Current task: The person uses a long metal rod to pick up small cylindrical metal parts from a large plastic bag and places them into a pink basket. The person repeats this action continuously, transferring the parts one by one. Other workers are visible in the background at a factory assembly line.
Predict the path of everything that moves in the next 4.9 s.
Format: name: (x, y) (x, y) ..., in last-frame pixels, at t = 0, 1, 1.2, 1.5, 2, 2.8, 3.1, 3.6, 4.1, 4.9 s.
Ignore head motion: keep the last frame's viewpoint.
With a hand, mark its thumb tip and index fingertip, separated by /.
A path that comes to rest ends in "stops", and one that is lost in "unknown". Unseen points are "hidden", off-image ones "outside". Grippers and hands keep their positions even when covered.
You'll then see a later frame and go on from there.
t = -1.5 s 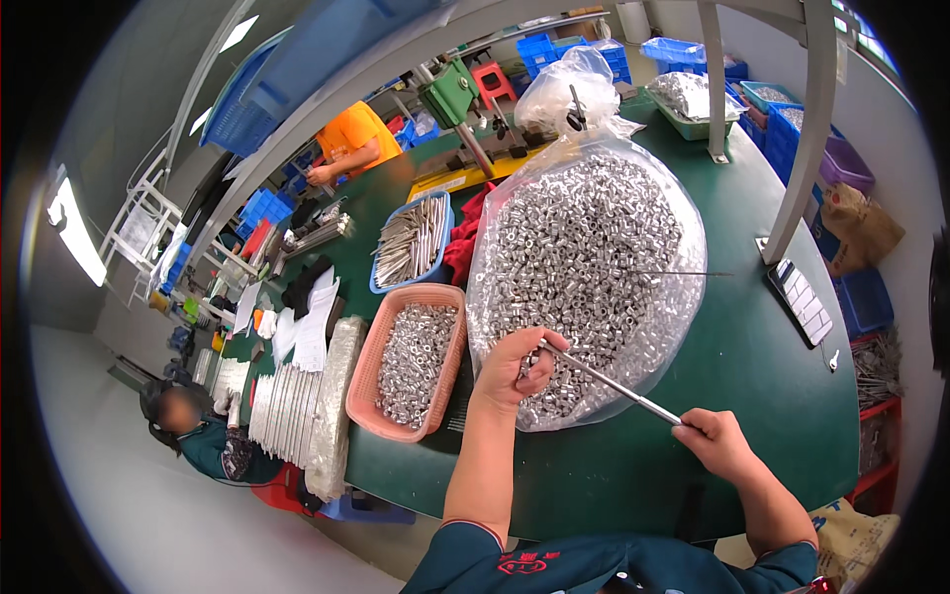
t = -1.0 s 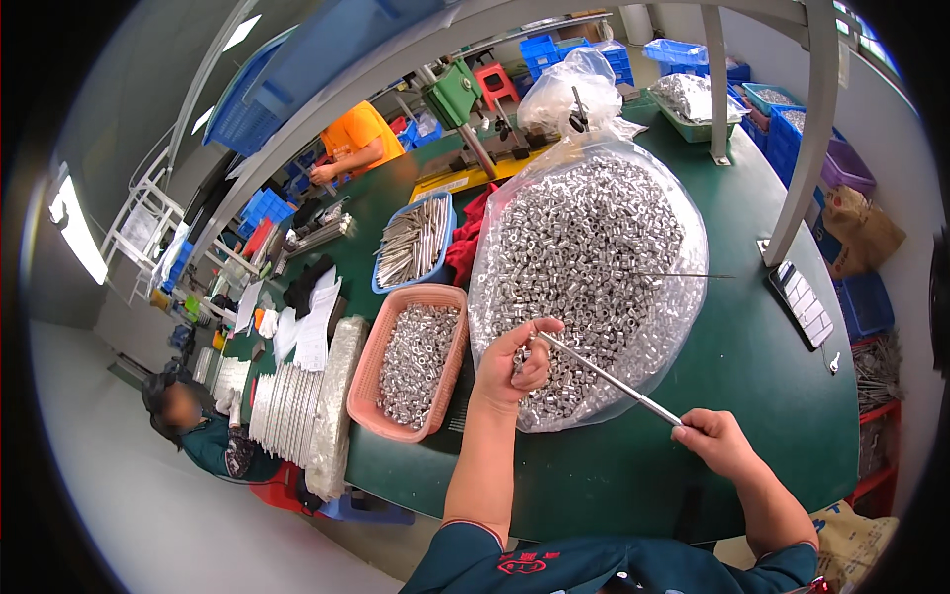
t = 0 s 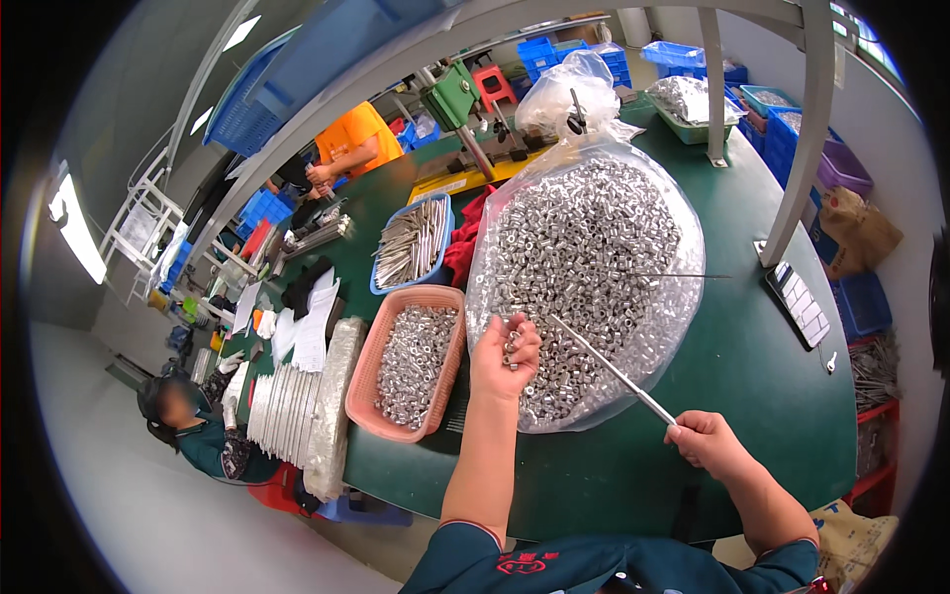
long metal rod: (619, 376) (609, 386) stops
handful of small metal parts: (512, 349) (519, 344) (520, 343) (521, 342) (523, 341) (538, 348) (524, 338) (522, 339) (525, 337) (532, 344)
left hand: (493, 316)/(521, 316) (519, 326)/(519, 309) (526, 329)/(522, 310) (530, 332)/(525, 311) (530, 329)/(524, 309) (537, 330)/(537, 313) (525, 331)/(524, 308) (534, 339)/(518, 311) (534, 333)/(521, 308) (534, 330)/(527, 314)

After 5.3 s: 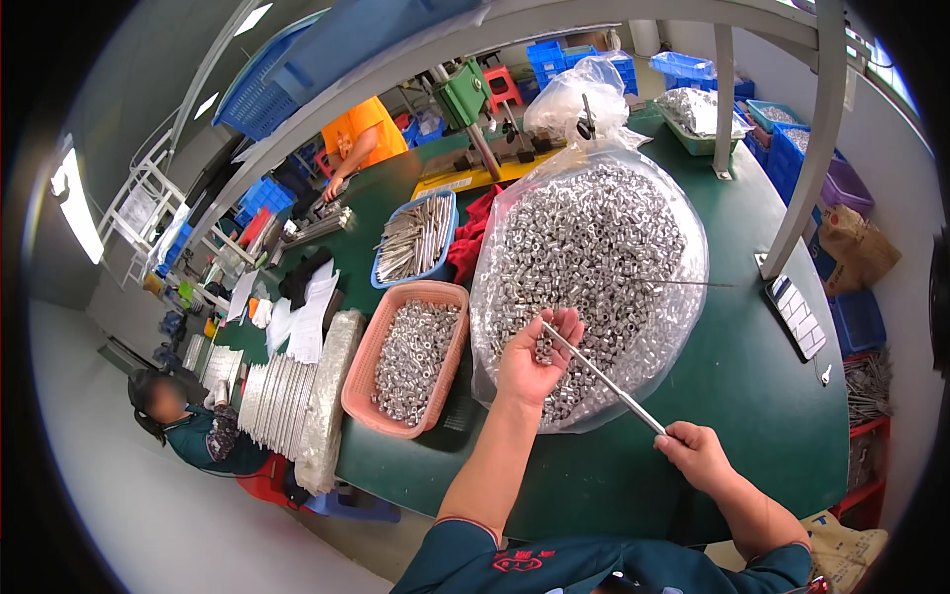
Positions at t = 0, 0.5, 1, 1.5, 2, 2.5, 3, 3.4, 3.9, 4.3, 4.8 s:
long metal rod: (609, 383) (610, 382) (617, 376) (613, 380) (613, 393) (610, 387) (617, 378) (610, 387) (608, 393) (617, 402) (607, 390)
handful of small metal parts: (543, 349) (549, 353) (564, 357) (530, 353) (525, 363) (526, 352) (538, 352) (524, 355) (521, 364) (521, 373) (522, 361)
left hand: (538, 320)/(543, 317) (540, 319)/(550, 324) (553, 321)/(575, 328) (533, 326)/(542, 314) (538, 329)/(550, 325) (533, 327)/(542, 318) (541, 321)/(560, 318) (525, 322)/(546, 322) (529, 328)/(545, 343) (539, 340)/(545, 361) (528, 326)/(549, 343)
right hand: (658, 442)/(661, 447) (661, 439)/(665, 443) (665, 435)/(660, 448) (666, 439)/(661, 451) (670, 440)/(674, 441) (664, 440)/(668, 442) (667, 436)/(668, 443) (665, 440)/(668, 444) (669, 443)/(672, 445) (677, 438)/(682, 434) (667, 440)/(669, 442)

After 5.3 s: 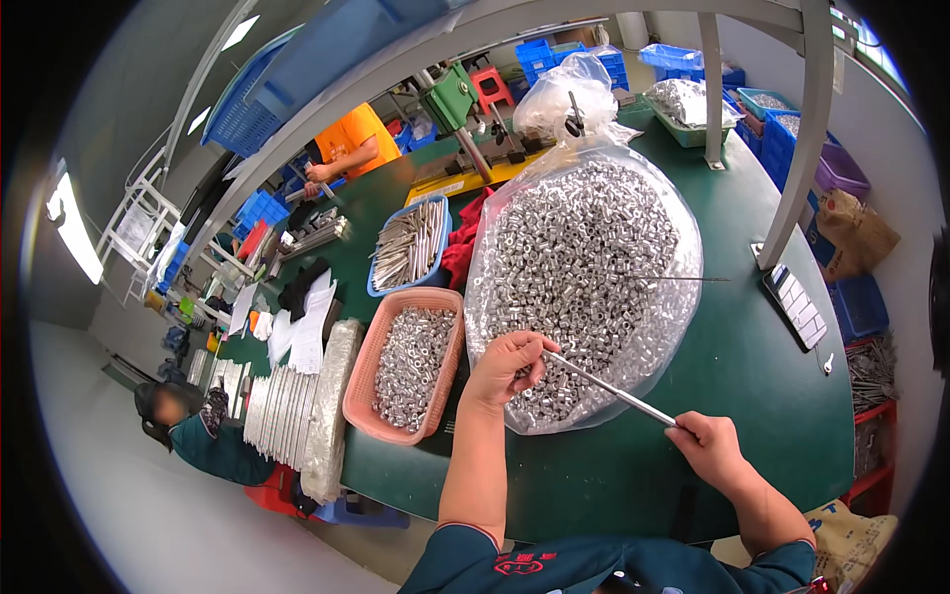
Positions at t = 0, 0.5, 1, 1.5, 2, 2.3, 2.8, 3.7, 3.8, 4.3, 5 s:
handful of small metal parts: (522, 371) (519, 365) (521, 366) (546, 363) (519, 353) (529, 361) (539, 356) (519, 366) (523, 369) (534, 351) (537, 362)
left hand: (536, 341)/(553, 346) (520, 330)/(549, 333) (527, 331)/(544, 339) (540, 326)/(570, 335) (521, 326)/(537, 323) (528, 325)/(542, 322) (538, 323)/(553, 331) (535, 339)/(548, 332) (541, 338)/(554, 334) (520, 315)/(554, 316) (531, 324)/(563, 337)

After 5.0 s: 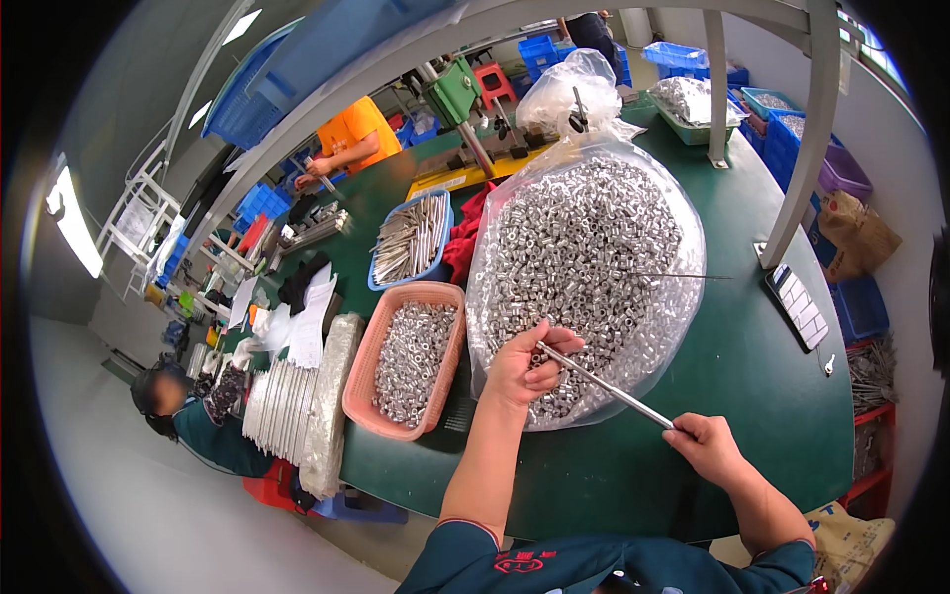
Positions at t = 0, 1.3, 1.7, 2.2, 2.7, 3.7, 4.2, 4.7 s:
handful of small metal parts: (539, 358) (522, 342) (523, 344) (533, 351) (529, 348) (536, 349) (534, 351) (545, 351)
left hand: (534, 319)/(566, 333) (525, 327)/(520, 310) (530, 325)/(523, 312) (534, 327)/(536, 315) (529, 322)/(539, 304) (531, 321)/(536, 306) (536, 325)/(536, 307) (538, 320)/(552, 311)

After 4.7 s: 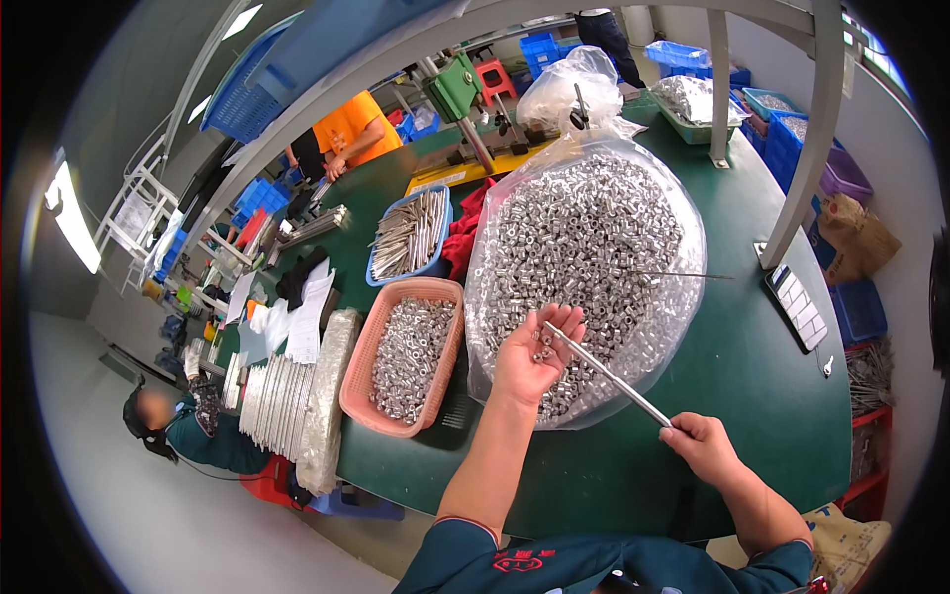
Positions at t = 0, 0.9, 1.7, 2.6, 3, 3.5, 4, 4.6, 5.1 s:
long metal rod: (613, 379) (612, 390) (613, 384) (615, 376) (606, 392) (605, 401) (603, 404) (599, 393) (601, 383)
handful of small metal parts: (543, 349) (547, 353) (543, 354) (545, 358) (524, 350) (528, 358) (528, 361) (522, 348) (533, 347)
left hand: (536, 318)/(551, 308) (538, 315)/(559, 306) (538, 316)/(560, 308) (534, 311)/(568, 310) (527, 315)/(541, 300) (521, 314)/(531, 308) (525, 311)/(544, 311) (515, 312)/(529, 302) (533, 322)/(543, 312)

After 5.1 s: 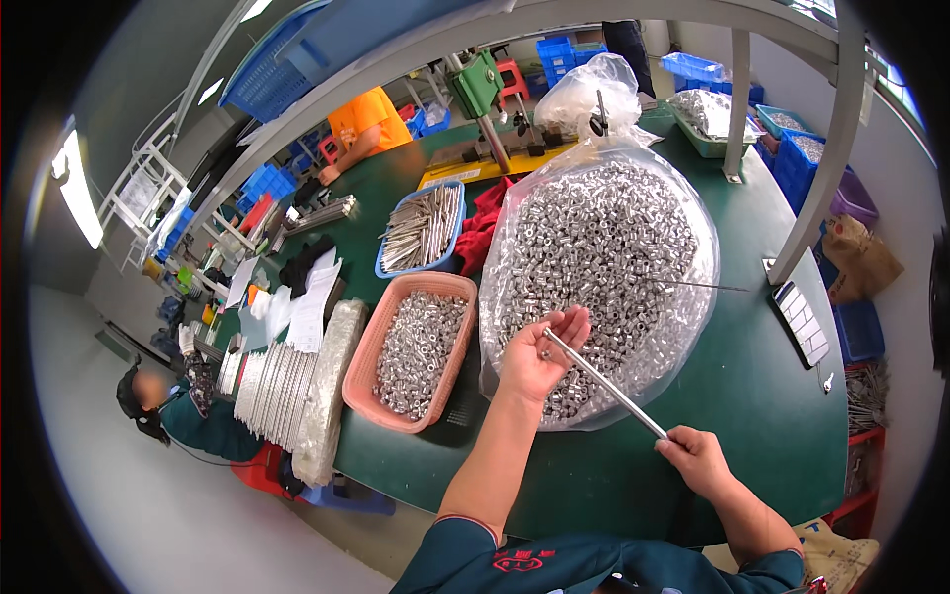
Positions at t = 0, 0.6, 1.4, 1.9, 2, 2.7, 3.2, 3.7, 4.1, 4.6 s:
long metal rod: (610, 388) (610, 393) (613, 408) (621, 375) (633, 365) (631, 366) (613, 384) (622, 389) (615, 383) hidden
second handful of small metal parts: hidden hidden hidden hidden hidden (570, 344) (539, 337) (538, 343) (539, 347) (534, 335)
left hand: (547, 324)/(557, 314) (504, 303)/(547, 302) (572, 332)/(589, 334) (561, 320)/(564, 302) (584, 343)/(578, 323) (589, 342)/(578, 333) (534, 316)/(550, 321) (552, 325)/(555, 334) (541, 316)/(551, 334) (532, 317)/(544, 316)
right hand: (660, 446)/(664, 447) (660, 449)/(664, 450) (663, 452)/(667, 454) (669, 439)/(666, 447) (675, 433)/(671, 442) (673, 434)/(672, 443) (663, 445)/(664, 449) stops

